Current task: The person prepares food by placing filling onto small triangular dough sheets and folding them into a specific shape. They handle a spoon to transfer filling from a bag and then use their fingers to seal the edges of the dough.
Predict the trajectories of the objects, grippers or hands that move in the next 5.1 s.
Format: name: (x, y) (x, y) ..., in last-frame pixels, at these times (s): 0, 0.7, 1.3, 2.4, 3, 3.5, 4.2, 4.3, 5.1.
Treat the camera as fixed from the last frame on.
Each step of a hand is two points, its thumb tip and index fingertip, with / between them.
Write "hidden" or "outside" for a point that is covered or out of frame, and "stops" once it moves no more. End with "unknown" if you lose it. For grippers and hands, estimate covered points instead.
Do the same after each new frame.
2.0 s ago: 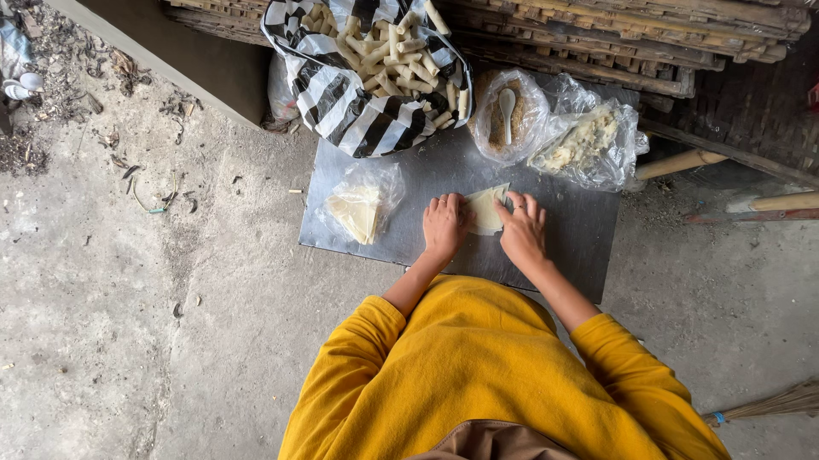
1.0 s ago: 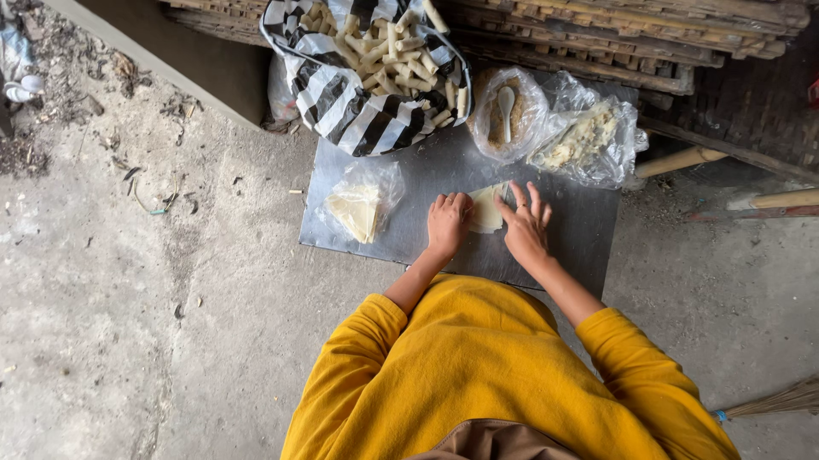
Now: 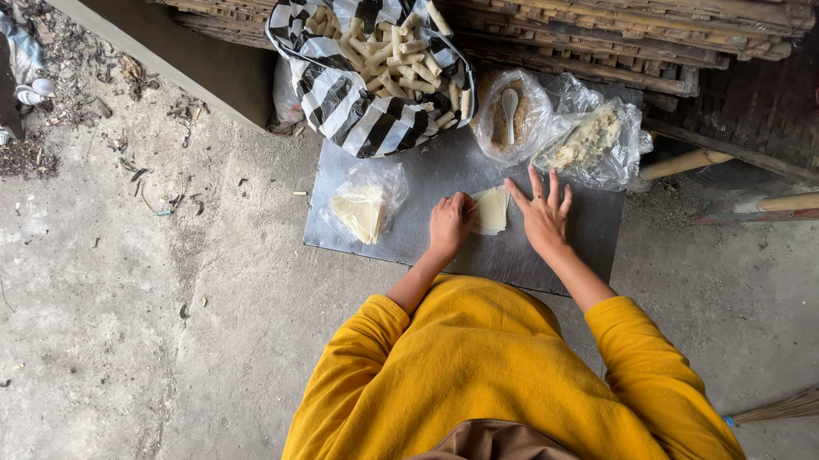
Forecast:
white plastic spoon: (509, 110) (507, 106) (520, 136) (501, 225) (518, 134) stops
left hand: (475, 211)/(468, 206) (473, 211)/(466, 207) (475, 212)/(468, 206) (474, 217)/(469, 206) (473, 225)/(468, 210) (470, 230)/(476, 218) (476, 214)/(478, 209) stops
right hand: (542, 210)/(506, 181) (513, 133)/(521, 118) (541, 153)/(537, 145) (528, 252)/(525, 243) (536, 166)/(536, 160) (508, 218)/(512, 205) (498, 218)/(498, 203) (496, 214)/(499, 201) (493, 225)/(500, 216)

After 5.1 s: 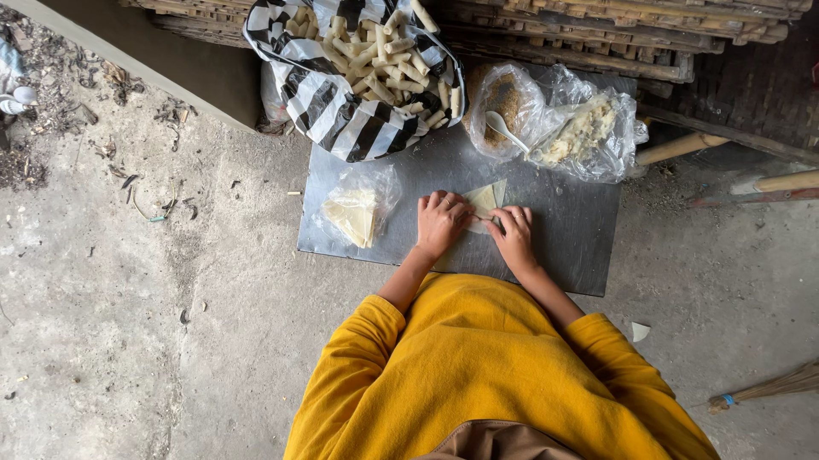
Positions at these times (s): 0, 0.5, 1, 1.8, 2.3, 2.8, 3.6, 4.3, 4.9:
right hand: (487, 223)/(493, 214) (489, 209)/(493, 208) (487, 212)/(490, 208) (497, 201)/(496, 181) (490, 95)/(487, 78) (554, 177)/(543, 155) (542, 176)/(527, 158) (499, 207)/(489, 192) (513, 220)/(484, 194)

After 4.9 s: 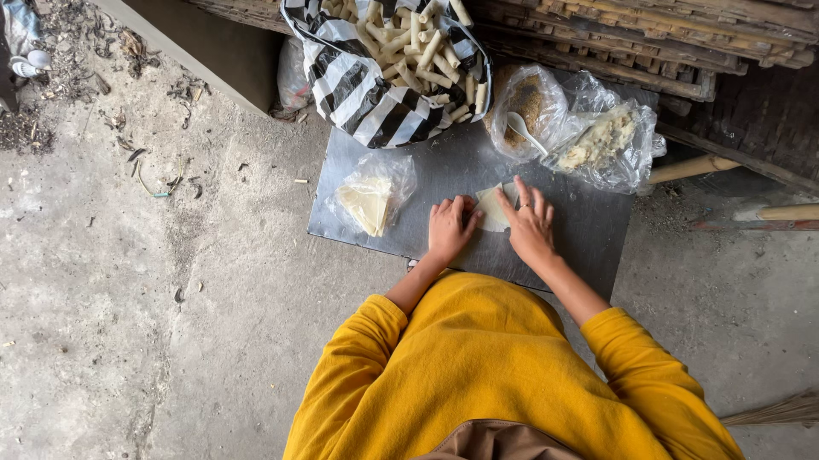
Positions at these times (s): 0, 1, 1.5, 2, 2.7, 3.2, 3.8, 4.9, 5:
white plastic spoon: (523, 130) (526, 127) (527, 140) (507, 214) (527, 100) (522, 112) stops
left hand: (480, 213)/(470, 205) (479, 213)/(468, 204) (480, 213)/(470, 204) (477, 218)/(471, 203) (480, 227)/(477, 208) (480, 225)/(481, 217) (481, 210)/(480, 209) stops
right hand: (524, 220)/(498, 193) (541, 144)/(544, 138) (554, 154)/(553, 152) (528, 226)/(527, 219) (537, 147)/(536, 121) (508, 223)/(522, 202) (491, 225)/(498, 196) (497, 210)/(505, 186) (500, 210)/(502, 189)

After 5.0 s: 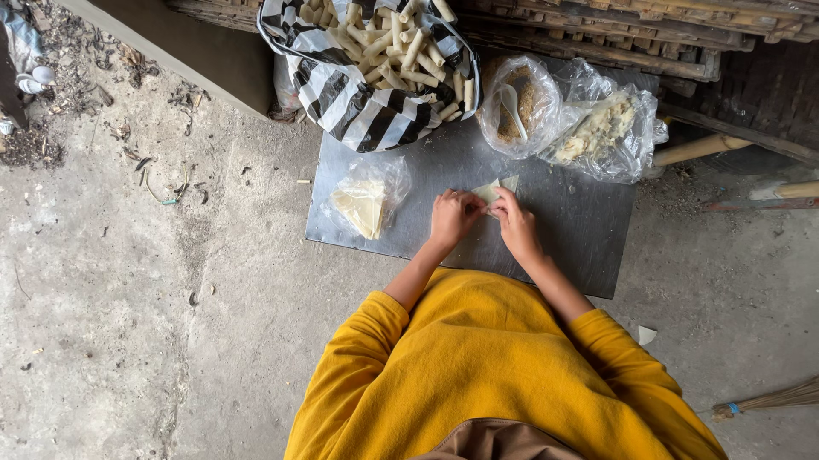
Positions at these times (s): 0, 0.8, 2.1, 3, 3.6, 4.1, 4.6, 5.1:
white plastic spoon: (512, 106) (512, 106) (512, 106) (511, 105) (510, 104) (516, 120) (528, 133) (504, 192)
triangular dough sheet: (511, 183) (511, 183) (511, 183) (511, 183) (489, 195) (491, 198) (507, 204) (491, 202)
left hand: (484, 209)/(480, 205) (486, 198)/(477, 194) (481, 192)/(475, 179) (483, 191)/(474, 184) (483, 191)/(475, 190) (484, 193)/(477, 191) (505, 195)/(502, 186) (475, 210)/(465, 197)
right hand: (495, 208)/(496, 187) (492, 206)/(504, 184) (509, 209)/(497, 181) (457, 89)/(453, 65) (519, 131)/(528, 116) (536, 134)/(534, 128) (554, 150)/(553, 143) (531, 203)/(528, 195)

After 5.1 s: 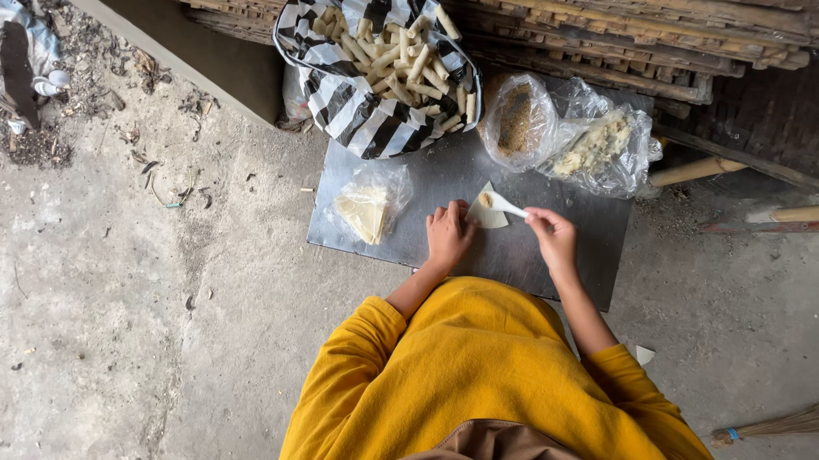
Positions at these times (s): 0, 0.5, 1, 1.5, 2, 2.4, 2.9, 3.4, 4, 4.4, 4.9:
white plastic spoon: (503, 204) (502, 222) (533, 161) (511, 122) stops
triangular dough sheet: (488, 210) (488, 208) (491, 210) (489, 206) (488, 202) (486, 197) (487, 202) (486, 198) (485, 207) (481, 191) (478, 121)
left hand: (474, 221)/(465, 208) (473, 224)/(465, 207) (475, 228)/(469, 210) (477, 225)/(478, 219) (474, 219)/(477, 216) (479, 212)/(474, 208) (478, 212)/(475, 209) (478, 211)/(478, 207) (479, 209)/(466, 202) (456, 208)/(446, 198) (386, 216)/(366, 216)
right hand: (529, 216)/(526, 208) (533, 241)/(526, 232) (557, 186)/(557, 174) (502, 214)/(507, 202) (490, 222)/(490, 216) (489, 211)/(490, 207) (491, 212)/(493, 209) (490, 213)/(488, 208) (498, 226)/(489, 212) (500, 198)/(490, 167) (488, 131)/(494, 128)

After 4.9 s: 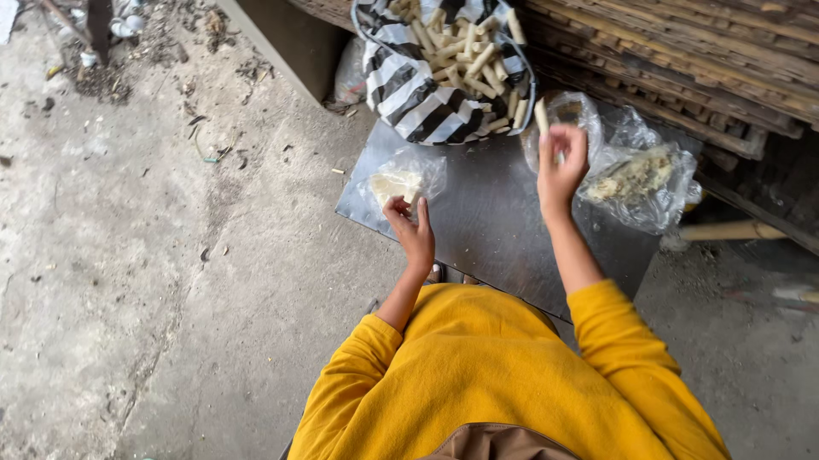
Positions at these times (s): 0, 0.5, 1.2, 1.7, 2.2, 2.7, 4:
clear plastic wrapper bag: (408, 176) (400, 185) (491, 202) (513, 207) (515, 208) (513, 207) (529, 219)
stack of triangular dough sheets: (394, 189) (401, 201) (449, 196) (463, 214) (464, 210) (463, 213) (478, 216)
left hand: (423, 199)/(404, 195) (387, 186)/(378, 177) (443, 171)/(430, 173) (456, 193)/(436, 175) (444, 211)/(432, 203) (446, 213)/(433, 204) (468, 183)/(483, 173)
right hand: (543, 135)/(550, 133) (456, 165)/(454, 154) (542, 206)/(548, 198) (604, 209)/(606, 214) (581, 223)/(610, 215) (571, 213)/(562, 209) (494, 219)/(483, 198)

